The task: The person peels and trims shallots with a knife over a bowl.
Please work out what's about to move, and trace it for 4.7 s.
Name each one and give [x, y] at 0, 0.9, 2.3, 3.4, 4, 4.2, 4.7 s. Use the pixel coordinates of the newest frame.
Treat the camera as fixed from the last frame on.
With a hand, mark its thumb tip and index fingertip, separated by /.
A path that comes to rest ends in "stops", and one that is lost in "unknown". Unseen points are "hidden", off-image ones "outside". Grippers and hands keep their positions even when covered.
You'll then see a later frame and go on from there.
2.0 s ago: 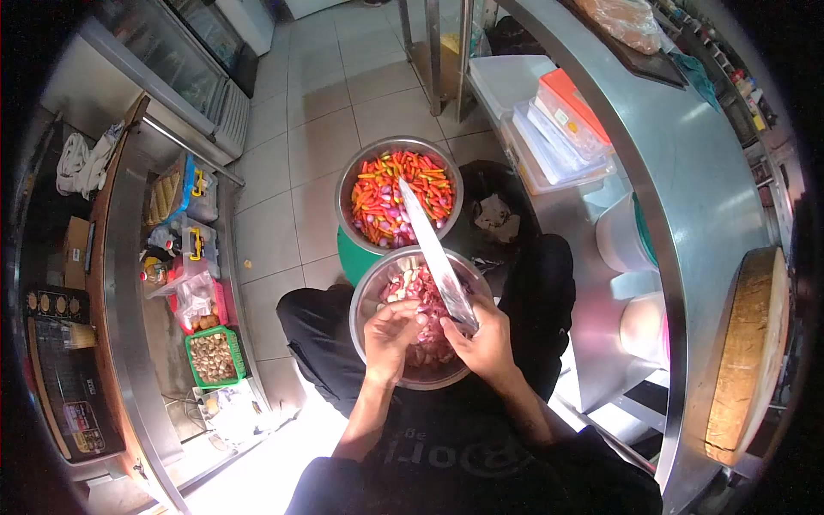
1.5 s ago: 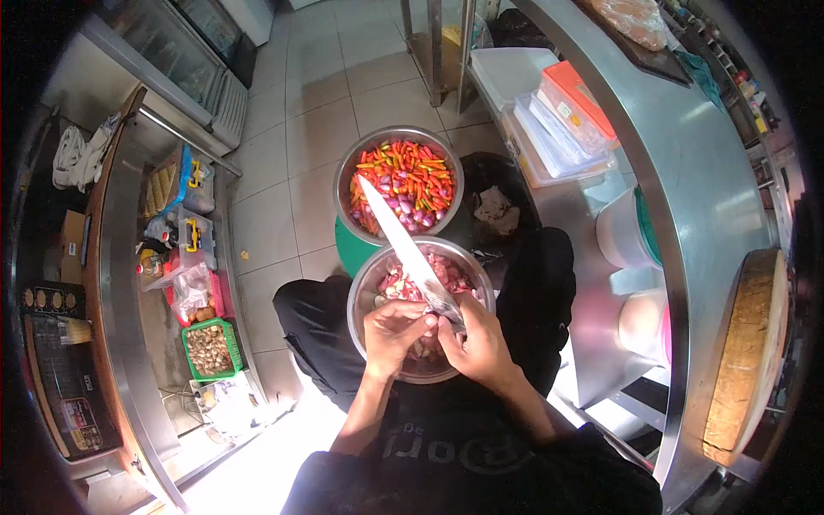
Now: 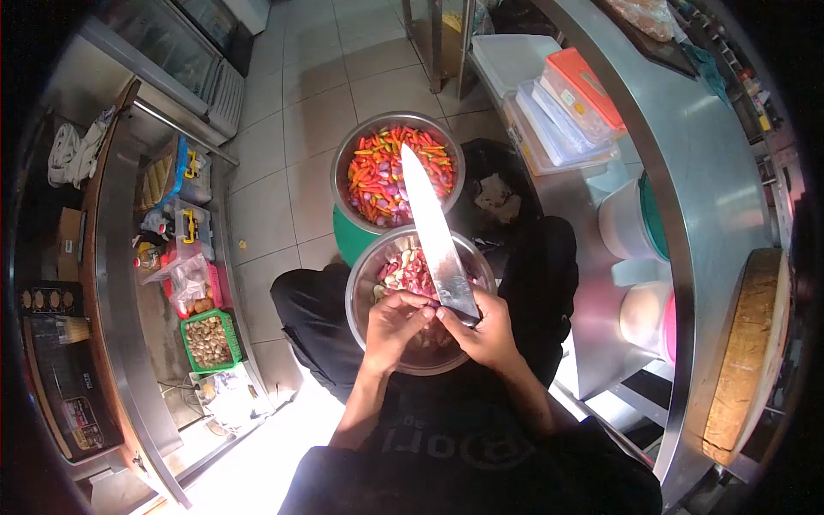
large steel chef's knife: [436, 242] [440, 243] [460, 233] [449, 234] [453, 235] [442, 237] [416, 252]
left hand: [428, 311]/[427, 301] [430, 311]/[430, 304] [384, 238]/[399, 231] [431, 307]/[427, 280] [421, 303]/[425, 285] [419, 301]/[421, 285] [430, 308]/[426, 295]

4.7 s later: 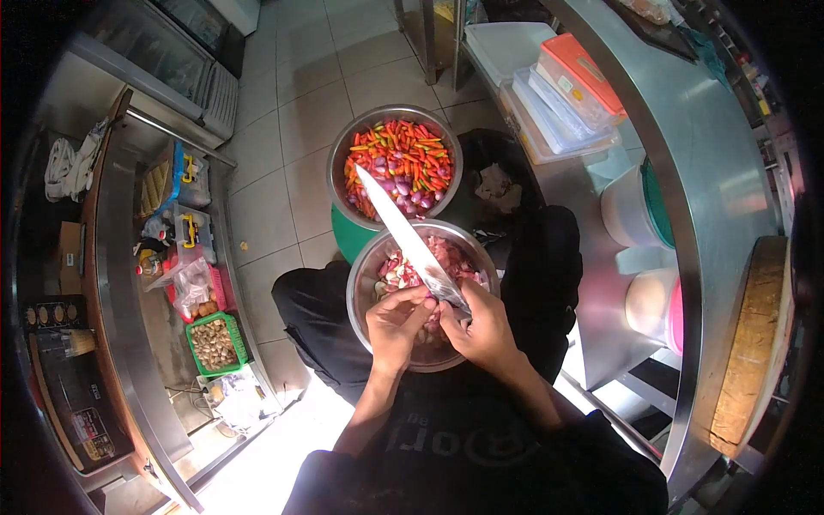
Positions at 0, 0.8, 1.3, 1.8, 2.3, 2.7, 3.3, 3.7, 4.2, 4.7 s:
large steel chef's knife: [415, 248] [411, 250] [420, 243] [424, 240] [419, 244] [407, 254] [402, 261] [393, 269] [393, 267] [429, 245]
left hand: [430, 305]/[427, 291] [430, 308]/[421, 297] [433, 310]/[426, 297] [433, 308]/[428, 291] [434, 309]/[423, 281] [433, 310]/[420, 279] [431, 314]/[417, 283] [430, 315]/[416, 286] [430, 312]/[415, 277] [420, 309]/[419, 290]

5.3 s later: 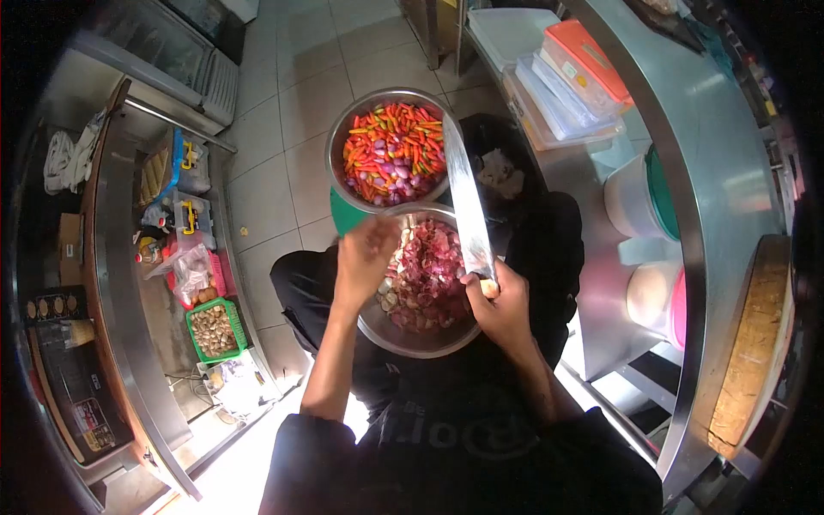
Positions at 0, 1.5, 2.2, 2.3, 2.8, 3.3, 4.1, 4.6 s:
large steel chef's knife: [469, 210] [417, 241] [419, 236] [410, 243] [401, 244] [397, 246] [429, 225] [402, 242]
small purple shallot: hidden [424, 293] [410, 281] [414, 283] [424, 291] [430, 292] [427, 281] [423, 290]
left hand: [394, 231]/[391, 221] [415, 292]/[427, 286] [412, 281]/[414, 274] [414, 283]/[413, 275] [426, 291]/[419, 280] [433, 297]/[426, 287] [416, 284]/[424, 271] [422, 287]/[416, 280]
right hand: [470, 276]/[476, 271] [439, 300]/[445, 287] [446, 292]/[456, 283] [443, 297]/[449, 283] [446, 300]/[444, 284] [443, 301]/[446, 283] [444, 288]/[449, 277] [443, 301]/[444, 276]

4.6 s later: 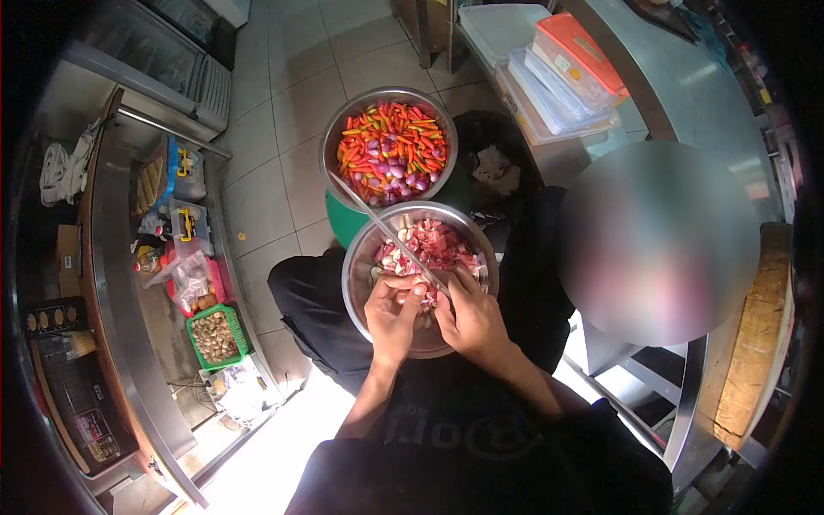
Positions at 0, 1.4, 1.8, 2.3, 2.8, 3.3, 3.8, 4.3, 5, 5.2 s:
large steel chef's knife: [398, 242] [429, 228] [410, 237] [415, 233] [432, 231] [408, 237] [399, 239] [399, 239] [416, 227] [421, 225]
small purple shallot: [421, 290] [411, 282] [415, 284] [424, 283] [411, 276] [409, 279] [426, 285] [430, 289] [421, 286] [421, 283]
left hand: [420, 287]/[414, 280] [407, 285]/[413, 275] [418, 285]/[413, 271] [421, 286]/[424, 276] [404, 283]/[406, 265] [412, 280]/[413, 267] [428, 291]/[417, 282] [430, 294]/[422, 284] [406, 285]/[417, 279] [407, 281]/[418, 276]
right hand: [441, 300]/[442, 275] [449, 282]/[458, 277] [442, 292]/[447, 276] [445, 289]/[455, 280] [460, 285]/[463, 267] [447, 294]/[448, 282] [446, 297]/[445, 271] [445, 296]/[447, 275] stops

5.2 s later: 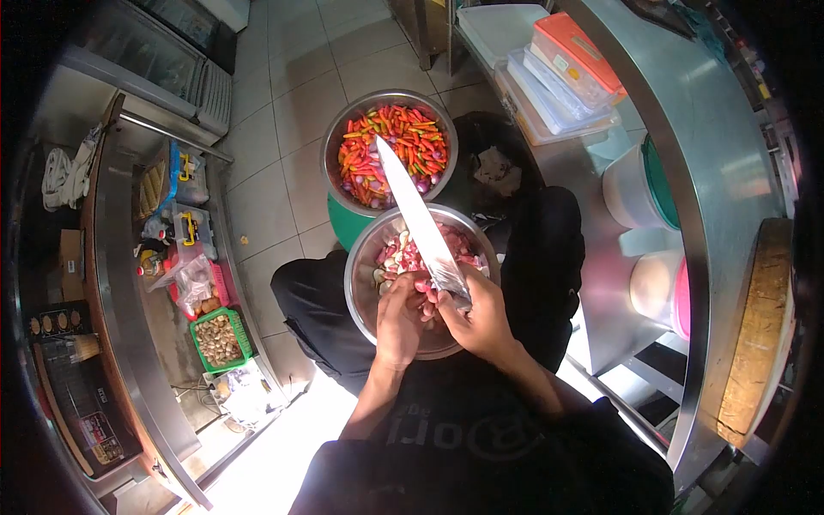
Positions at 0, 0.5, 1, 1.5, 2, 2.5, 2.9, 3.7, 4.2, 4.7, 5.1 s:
large steel chef's knife: [422, 227] [471, 209] [409, 236] [418, 227] [419, 228] [436, 223] [464, 211] [417, 229] [425, 224] [428, 225] [439, 223]
left hand: [409, 283]/[420, 277] [396, 280]/[411, 282] [406, 282]/[416, 285] [414, 283]/[423, 289] [415, 283]/[424, 289] [418, 283]/[430, 283] [421, 288]/[429, 275] [421, 289]/[422, 279] [421, 290]/[423, 277] [431, 291]/[432, 272] [421, 288]/[427, 269]
right hand: [442, 294]/[445, 274] [461, 274]/[467, 264] [442, 298]/[445, 276] [443, 293]/[450, 283] [445, 294]/[454, 282] [450, 291]/[455, 274] [460, 282]/[464, 268] [443, 296]/[450, 280] [447, 292]/[453, 269] [451, 289]/[460, 278] [455, 288]/[461, 272]

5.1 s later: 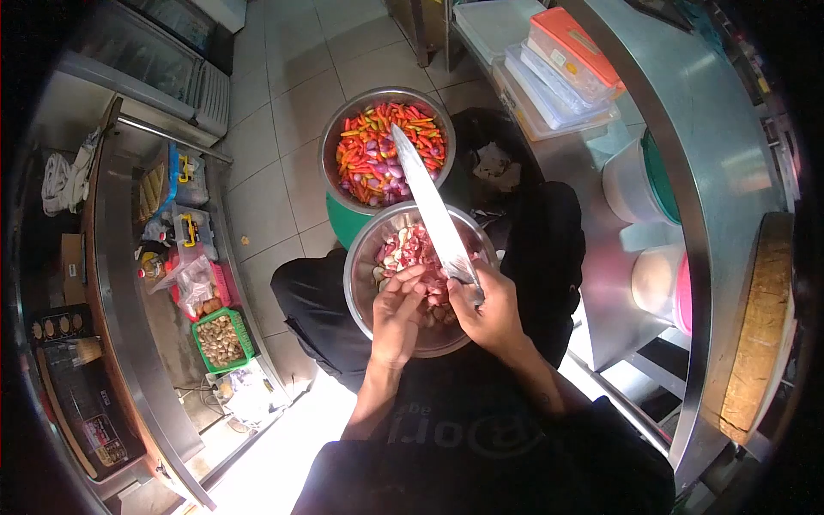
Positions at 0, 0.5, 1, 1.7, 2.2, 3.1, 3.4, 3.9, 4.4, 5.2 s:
large steel chef's knife: [436, 220] [420, 227] [422, 223] [403, 235] [401, 239] [417, 231] [417, 228] [433, 219] [415, 228] [408, 231]
small purple shallot: [425, 279] [426, 281] [428, 286] [428, 296] [434, 295] [429, 290] [427, 290] [420, 283] [421, 283] [432, 293]
left hand: [420, 285]/[425, 266] [416, 288]/[423, 267] [426, 293]/[422, 273] [427, 294]/[422, 279] [431, 294]/[427, 279] [436, 303]/[427, 276] [438, 301]/[430, 278] [421, 294]/[412, 270] [416, 294]/[414, 271] [434, 296]/[427, 284]

